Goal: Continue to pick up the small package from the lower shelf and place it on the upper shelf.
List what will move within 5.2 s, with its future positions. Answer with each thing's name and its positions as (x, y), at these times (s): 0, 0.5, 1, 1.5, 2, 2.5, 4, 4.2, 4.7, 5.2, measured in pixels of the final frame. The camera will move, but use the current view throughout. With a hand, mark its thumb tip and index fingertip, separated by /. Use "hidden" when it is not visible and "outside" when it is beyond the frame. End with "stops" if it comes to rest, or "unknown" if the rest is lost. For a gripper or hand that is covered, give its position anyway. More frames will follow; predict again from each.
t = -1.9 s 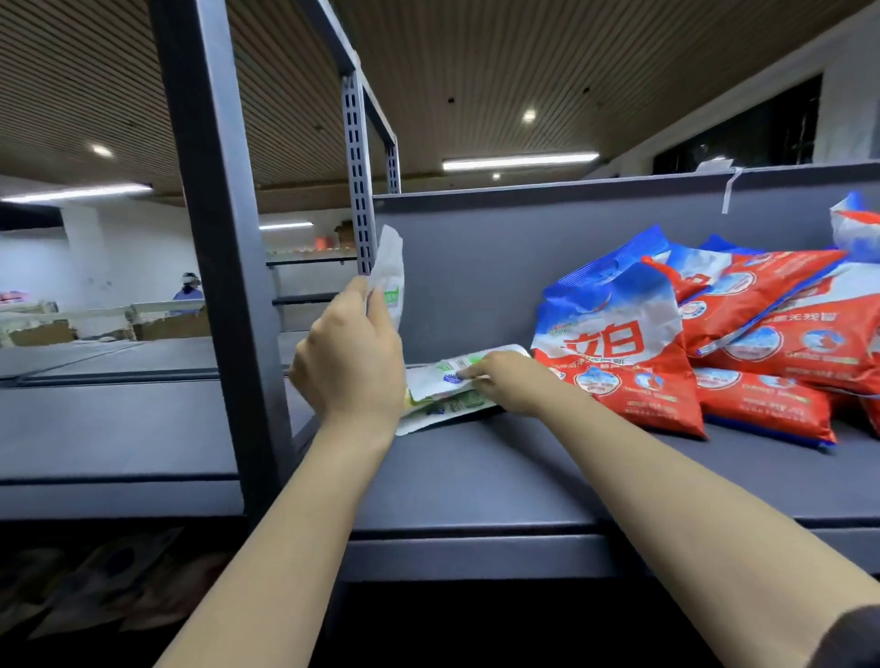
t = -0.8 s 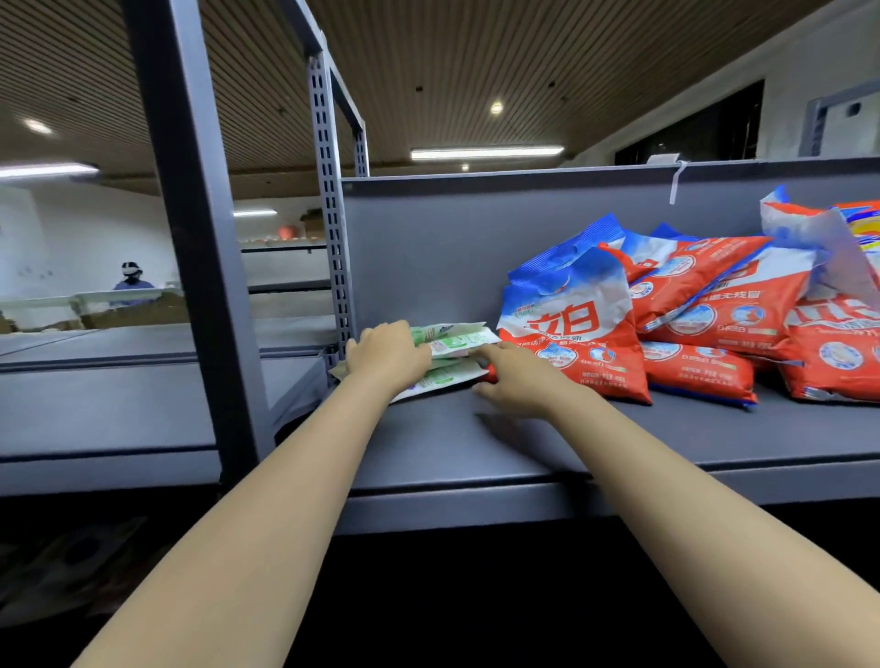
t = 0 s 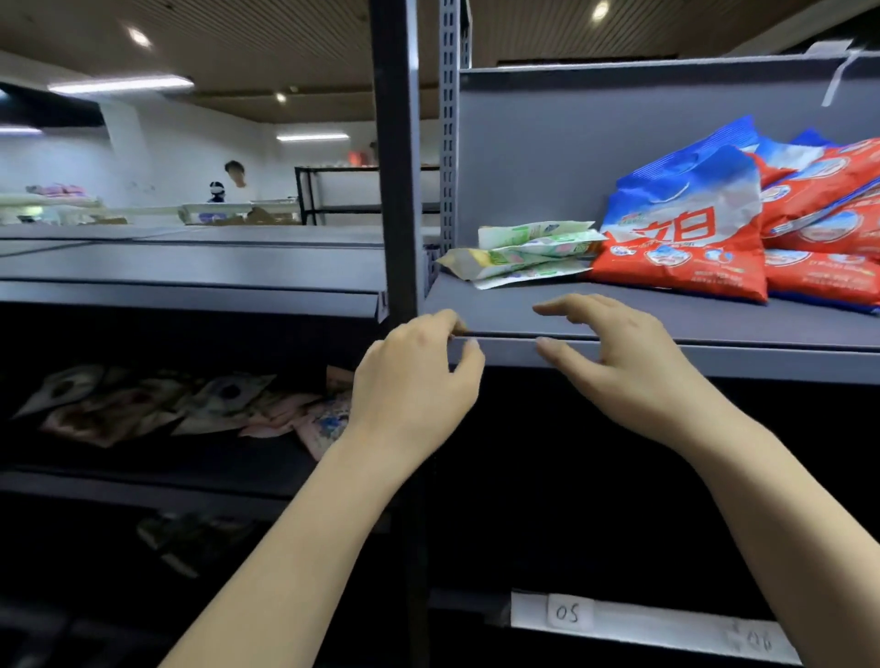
white and green detergent pouch: (230, 395) (230, 395) (230, 395) (230, 395) (221, 381) (91, 355) (115, 373) (114, 375) (107, 381) (183, 302)
white and green detergent pouch: hidden hidden hidden hidden (106, 371) (106, 371) (152, 391) (166, 394) (192, 391) (401, 279)
left hand: (475, 332)/(468, 327) (279, 408)/(281, 398) (171, 426)/(169, 418) (184, 410)/(203, 381) (188, 397)/(198, 380) (55, 360)/(63, 367) (81, 373)/(100, 387) (80, 371)/(95, 385) (58, 358)/(91, 384) (136, 287)/(137, 323)
right hand: (537, 337)/(531, 305) (334, 430)/(338, 410) (233, 431)/(251, 425) (229, 435)/(246, 430) (228, 430)/(240, 423) (195, 420)/(204, 402) (184, 398)/(202, 392) (208, 382)/(204, 388) (213, 378)/(225, 366) (392, 250)/(363, 244)

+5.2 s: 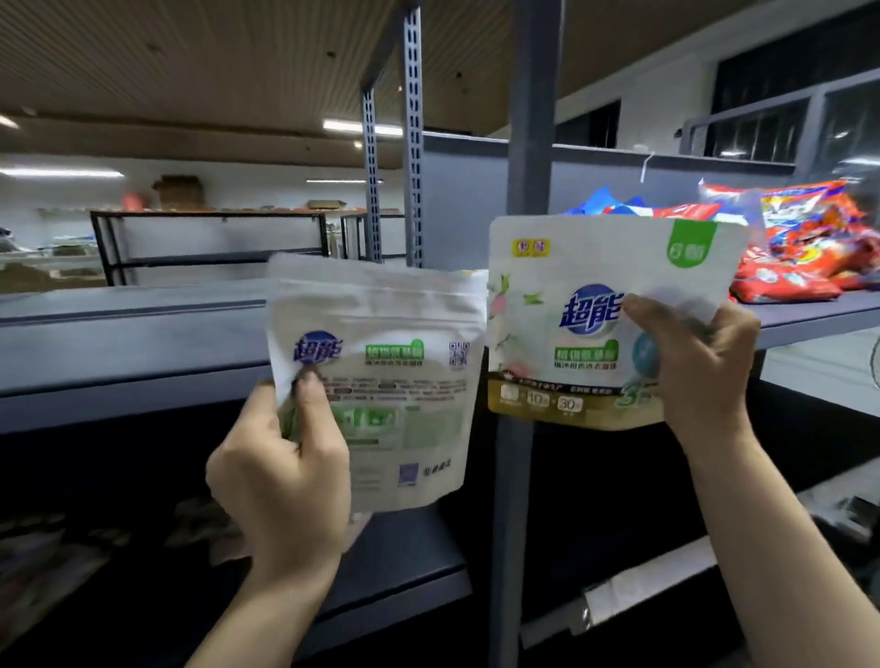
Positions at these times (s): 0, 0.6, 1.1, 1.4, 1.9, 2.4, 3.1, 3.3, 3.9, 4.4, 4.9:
white and green detergent pouch: (378, 381) (658, 221) (572, 170) (554, 196) (530, 266) (532, 267) (532, 267) (532, 267) hidden hidden hidden
white and green detergent pouch: (602, 321) (690, 237) (666, 240) (646, 234) (523, 231) (511, 264) (499, 257) stops
left hand: (300, 374)/(309, 422) (614, 217)/(600, 252) (545, 172)/(531, 173) (527, 198)/(527, 194) (516, 266)/(500, 258) (519, 267)/(492, 252) (619, 308)/(593, 298) (610, 348)/(587, 339) (198, 557)/(189, 536) outside outside
right hand: (628, 297)/(633, 293) (722, 213)/(701, 219) (703, 210)/(693, 205) (684, 203)/(669, 198) (564, 236)/(551, 215) (572, 271)/(560, 257) (641, 318)/(625, 290) (637, 348)/(613, 325) (324, 550)/(322, 524) (94, 637)/(110, 597) (9, 623)/(30, 594)

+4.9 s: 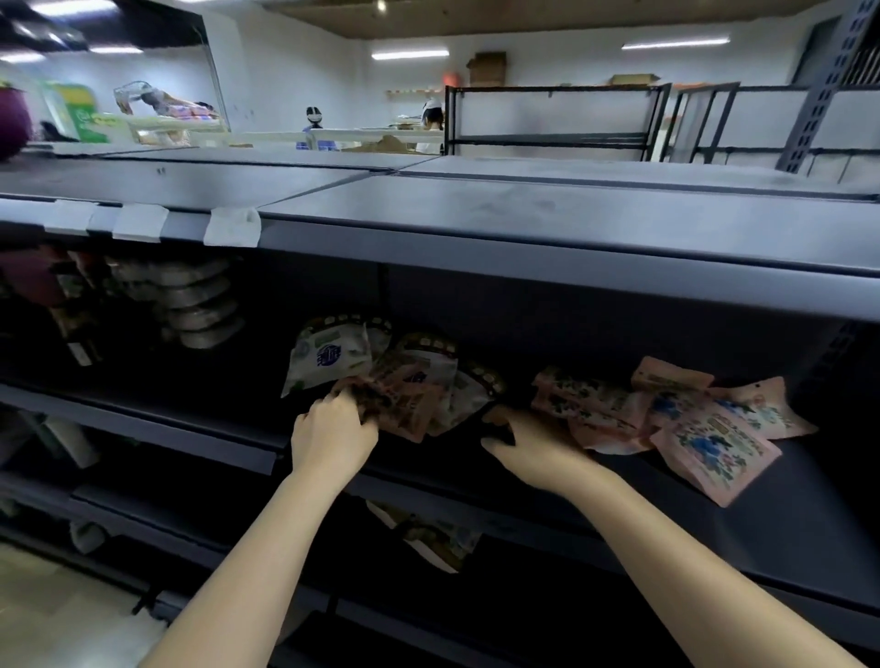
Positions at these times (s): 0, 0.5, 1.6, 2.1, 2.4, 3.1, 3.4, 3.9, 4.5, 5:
white and green detergent pouch: (329, 355) (329, 355) (310, 324) (391, 360) (446, 391) (761, 494) outside hidden outside outside
white and green detergent pouch: (375, 337) (375, 337) (386, 317) (506, 350) (581, 391) outside hidden hidden hidden outside
left hand: (367, 408)/(359, 395) (327, 378)/(311, 356) (279, 290)/(283, 299) (356, 313)/(358, 323) (415, 341)/(415, 358) (763, 395)/(741, 418) outside unknown
right hand: (480, 434)/(480, 414) (407, 384)/(408, 373) (415, 303)/(423, 303) (539, 318)/(548, 316) (624, 367)/(626, 370) outside unknown

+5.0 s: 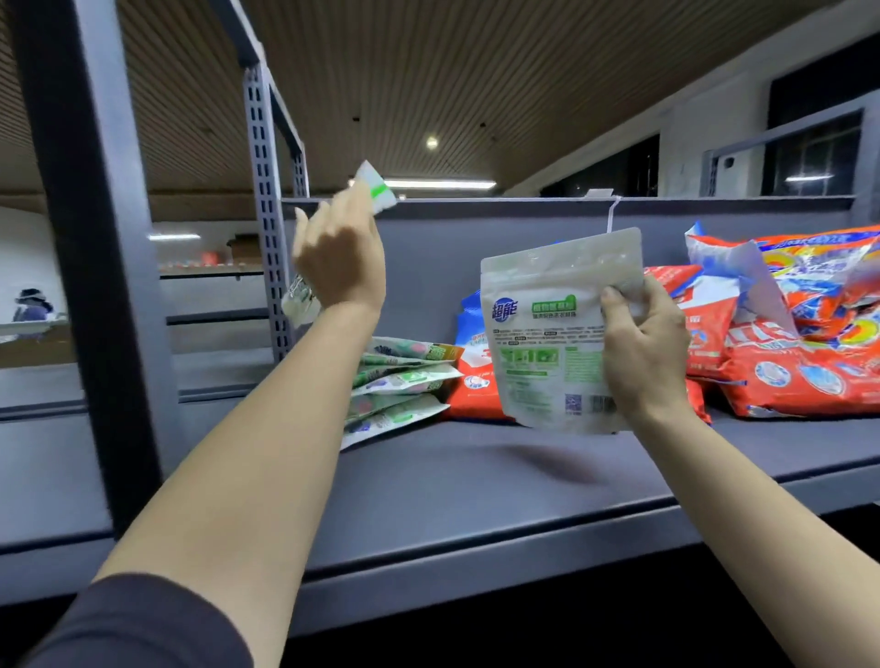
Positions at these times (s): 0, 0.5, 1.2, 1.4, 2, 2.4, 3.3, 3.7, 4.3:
white and green detergent pouch: (346, 227) (368, 349) (397, 356) (397, 356) (397, 356) (397, 356) hidden hidden hidden
white and green detergent pouch: (561, 333) (464, 262) (413, 339) stops
left hand: (351, 211)/(358, 205) (437, 344)/(442, 336) (384, 354)/(370, 338) (392, 382)/(371, 370) (203, 650)/(182, 625) outside outside outside outside
right hand: (608, 286)/(599, 289) (492, 265)/(476, 259) (465, 362)/(463, 336) (476, 382)/(471, 352) (362, 630)/(344, 568) outside outside outside outside

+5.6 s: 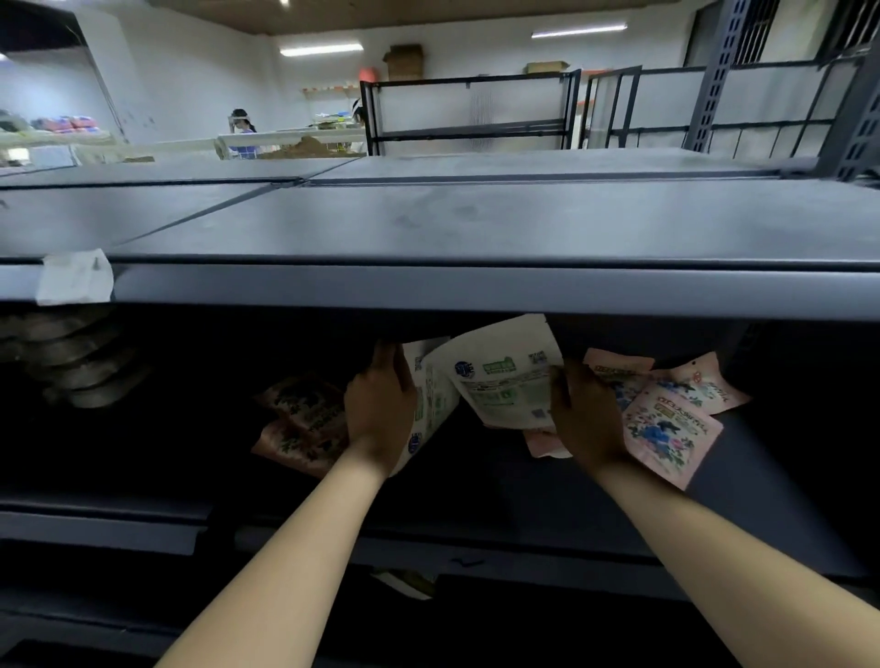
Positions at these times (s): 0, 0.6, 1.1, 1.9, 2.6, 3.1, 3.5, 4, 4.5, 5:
white and green detergent pouch: (424, 393) (457, 394) (591, 447) hidden outside outside outside outside stops
white and green detergent pouch: (503, 372) (530, 395) (745, 445) hidden outside outside outside stops
left hand: (397, 350)/(395, 345) (439, 413)/(439, 435) (552, 458)/(543, 456) unknown
right hand: (555, 373)/(554, 374) (560, 406)/(561, 386) (817, 469)/(801, 463) unknown

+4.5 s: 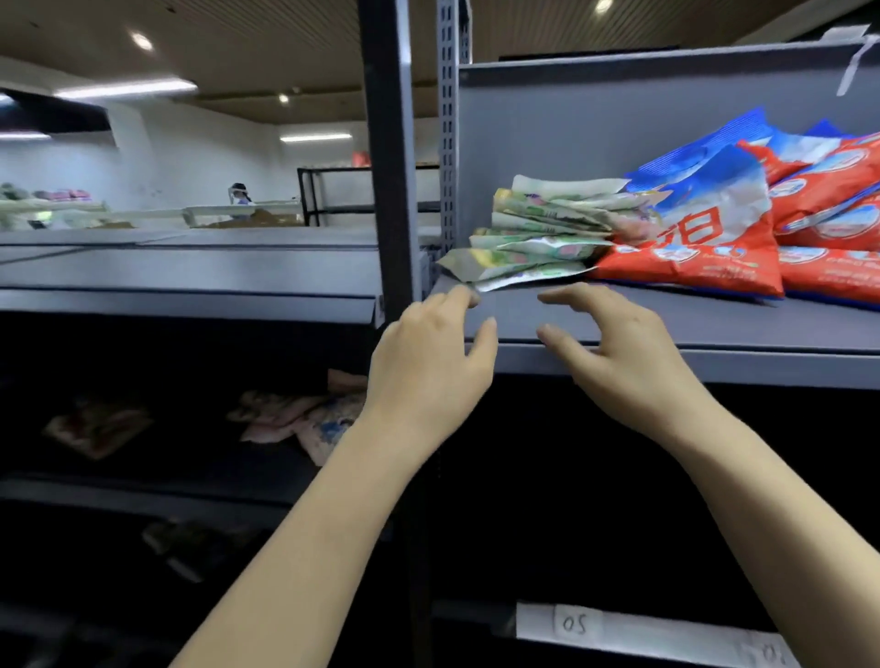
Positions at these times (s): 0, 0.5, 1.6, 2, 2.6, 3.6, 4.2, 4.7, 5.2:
pink floral pouch: (334, 427) (334, 427) (334, 427) (337, 424) (310, 426) (360, 412) (651, 190) (736, 291) (737, 292)
pink floral pouch: hidden (273, 399) (273, 399) (274, 396) (266, 409) (260, 412) (493, 236) (530, 279) (593, 291)
left hand: (491, 312)/(478, 296) (279, 418)/(276, 409) (295, 418)/(296, 391) (288, 406)/(284, 389) (259, 390)/(264, 394) (204, 384)/(224, 397) (432, 150)/(441, 194) (619, 247)/(603, 257) (565, 285)/(552, 293)
right hand: (543, 326)/(541, 296) (335, 467)/(333, 448) (342, 433)/(377, 431) (341, 437)/(389, 409) (339, 417)/(346, 414) (394, 358)/(387, 362) (672, 184)/(676, 196) (600, 308)/(622, 317) (605, 308)/(622, 309)

